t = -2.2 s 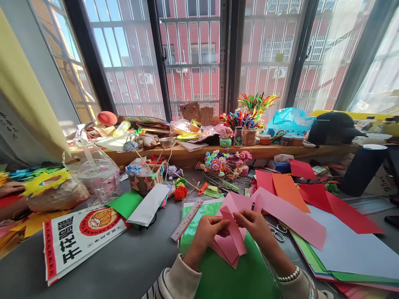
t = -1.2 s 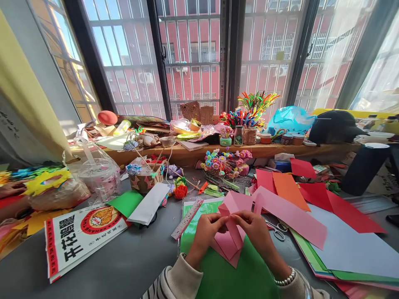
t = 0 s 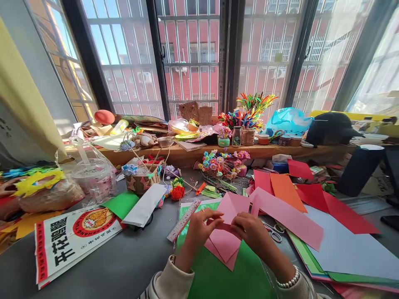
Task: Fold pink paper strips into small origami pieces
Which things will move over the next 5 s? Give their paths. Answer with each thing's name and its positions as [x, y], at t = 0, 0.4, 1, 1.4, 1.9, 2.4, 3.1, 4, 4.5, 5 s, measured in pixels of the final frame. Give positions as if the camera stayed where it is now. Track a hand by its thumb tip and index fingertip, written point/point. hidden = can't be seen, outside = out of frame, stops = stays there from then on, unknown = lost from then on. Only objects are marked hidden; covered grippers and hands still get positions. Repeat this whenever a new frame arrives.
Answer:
small pink paper strip: [226, 227] [227, 223] [229, 221] [227, 216] [228, 220] [228, 216] [226, 219] [224, 218] [224, 220] [221, 208]
left hand: [223, 219]/[225, 215] [225, 222]/[228, 223] [222, 220]/[227, 221] [217, 216]/[221, 216] [225, 221]/[228, 220] [216, 217]/[220, 215] [220, 220]/[225, 221] [219, 220]/[225, 221] [222, 221]/[225, 217] [213, 214]/[217, 213]
right hand: [229, 223]/[233, 232] [230, 221]/[228, 226] [231, 220]/[228, 219] [238, 213]/[236, 219] [232, 219]/[230, 224] [240, 215]/[238, 219] [230, 220]/[228, 222] [229, 220]/[226, 223] [231, 218]/[227, 223] [249, 207]/[244, 208]

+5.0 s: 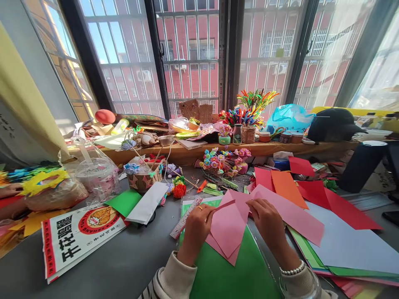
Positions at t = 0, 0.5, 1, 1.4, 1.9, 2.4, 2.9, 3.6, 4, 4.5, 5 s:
small pink paper strip: [222, 206] [228, 213] [226, 212] [228, 213] [232, 212] [232, 217] [229, 221] [225, 223] [227, 224] [226, 214] [221, 211]
left hand: [214, 211]/[218, 210] [219, 211]/[221, 216] [216, 209]/[216, 214] [227, 222]/[225, 209] [233, 223]/[231, 215] [235, 224]/[235, 217] [231, 218]/[235, 224] [232, 220]/[233, 226] [234, 225]/[233, 237] [226, 220]/[223, 225] [222, 212]/[222, 218]
right hand: [250, 204]/[245, 205] [242, 205]/[241, 214] [242, 204]/[241, 212] [238, 206]/[238, 216] [232, 214]/[229, 211] [232, 211]/[231, 211] [233, 210]/[239, 221] [232, 211]/[234, 220] [229, 217]/[230, 224] [239, 207]/[238, 213] [228, 218]/[229, 225]

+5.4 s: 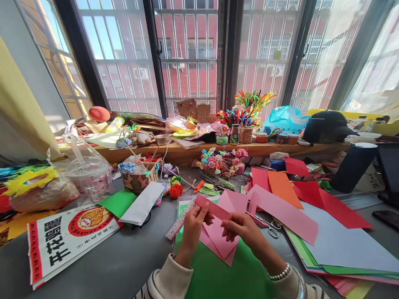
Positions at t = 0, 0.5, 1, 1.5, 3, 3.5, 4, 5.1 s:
small pink paper strip: [214, 209] [213, 210] [220, 214] [218, 214] [225, 234] [229, 235] [227, 237] [228, 242]
left hand: [209, 205]/[211, 216] [207, 203]/[208, 217] [215, 208]/[215, 216] [220, 212]/[220, 207] [224, 216]/[226, 218] [224, 217]/[227, 218] [221, 212]/[222, 221] [228, 220]/[228, 226]
right hand: [223, 221]/[225, 230] [223, 222]/[221, 233] [225, 217]/[227, 225] [220, 226]/[223, 224] [228, 213]/[228, 211] [229, 212]/[228, 211] [230, 219]/[222, 214] [231, 214]/[227, 216]

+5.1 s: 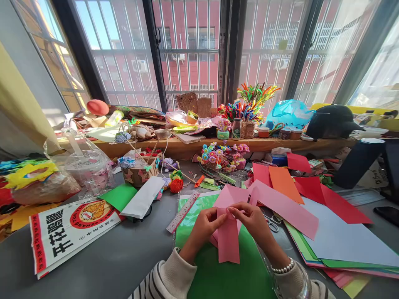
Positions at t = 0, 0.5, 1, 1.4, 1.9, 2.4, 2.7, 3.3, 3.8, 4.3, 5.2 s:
small pink paper strip: [228, 236] [225, 236] [223, 241] [222, 240] [219, 234] [222, 195] [215, 199] [217, 197] [220, 199] [224, 199] [225, 198]
left hand: [228, 215]/[228, 220] [229, 217]/[230, 220] [230, 219]/[229, 228] [229, 217]/[228, 225] [229, 220]/[228, 226] [225, 211]/[223, 208] [220, 207]/[222, 210] [220, 208]/[222, 211] [222, 208]/[221, 210] [224, 211]/[216, 198] [228, 215]/[217, 201]
right hand: [231, 209]/[228, 211] [230, 210]/[228, 216] [228, 211]/[229, 219] [227, 210]/[231, 223] [229, 212]/[232, 221] [236, 201]/[234, 205] [226, 210]/[227, 217] [228, 208]/[225, 217] [230, 215]/[224, 214] [228, 214]/[226, 211] [228, 209]/[227, 207]

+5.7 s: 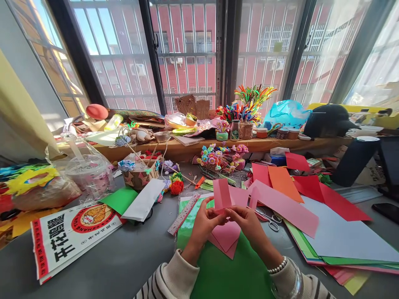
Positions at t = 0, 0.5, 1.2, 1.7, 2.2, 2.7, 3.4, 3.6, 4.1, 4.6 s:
small pink paper strip: [222, 198] [223, 197] [235, 203] [231, 203] [230, 224] [228, 232] [226, 234] stops
left hand: [227, 214]/[216, 198] [226, 212]/[218, 201] [220, 207]/[221, 210] [221, 208]/[216, 201] [221, 208]/[223, 213] [218, 205]/[220, 212] [217, 206]/[218, 216] [217, 206]/[218, 216] [218, 207]/[220, 212] [217, 206]/[220, 212]
right hand: [228, 208]/[222, 214] [229, 208]/[224, 214] [229, 208]/[225, 207] [237, 204]/[238, 207] [233, 208]/[228, 200] [231, 214]/[223, 208] [231, 218]/[220, 210] [230, 219]/[219, 210] [229, 221]/[218, 211] [228, 222]/[218, 211]

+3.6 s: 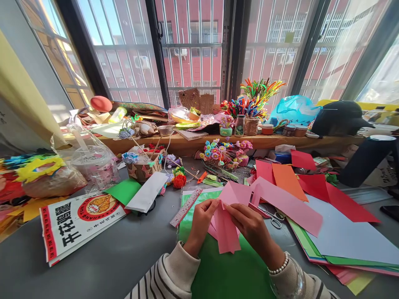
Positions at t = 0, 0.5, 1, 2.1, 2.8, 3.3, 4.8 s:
small pink paper strip: [227, 229] [228, 231] [226, 231] [229, 232] [227, 233] [225, 229] [225, 241]
left hand: [219, 200]/[220, 211] [220, 201]/[222, 207] [219, 200]/[222, 207] [221, 203]/[216, 195] [224, 206]/[215, 194] [225, 207]/[216, 196] [230, 216]/[221, 203]
right hand: [232, 214]/[221, 205] [231, 216]/[221, 205] [230, 217]/[220, 206] [231, 215]/[222, 207] [228, 208]/[226, 217] [230, 208]/[229, 215] [231, 207]/[234, 221]

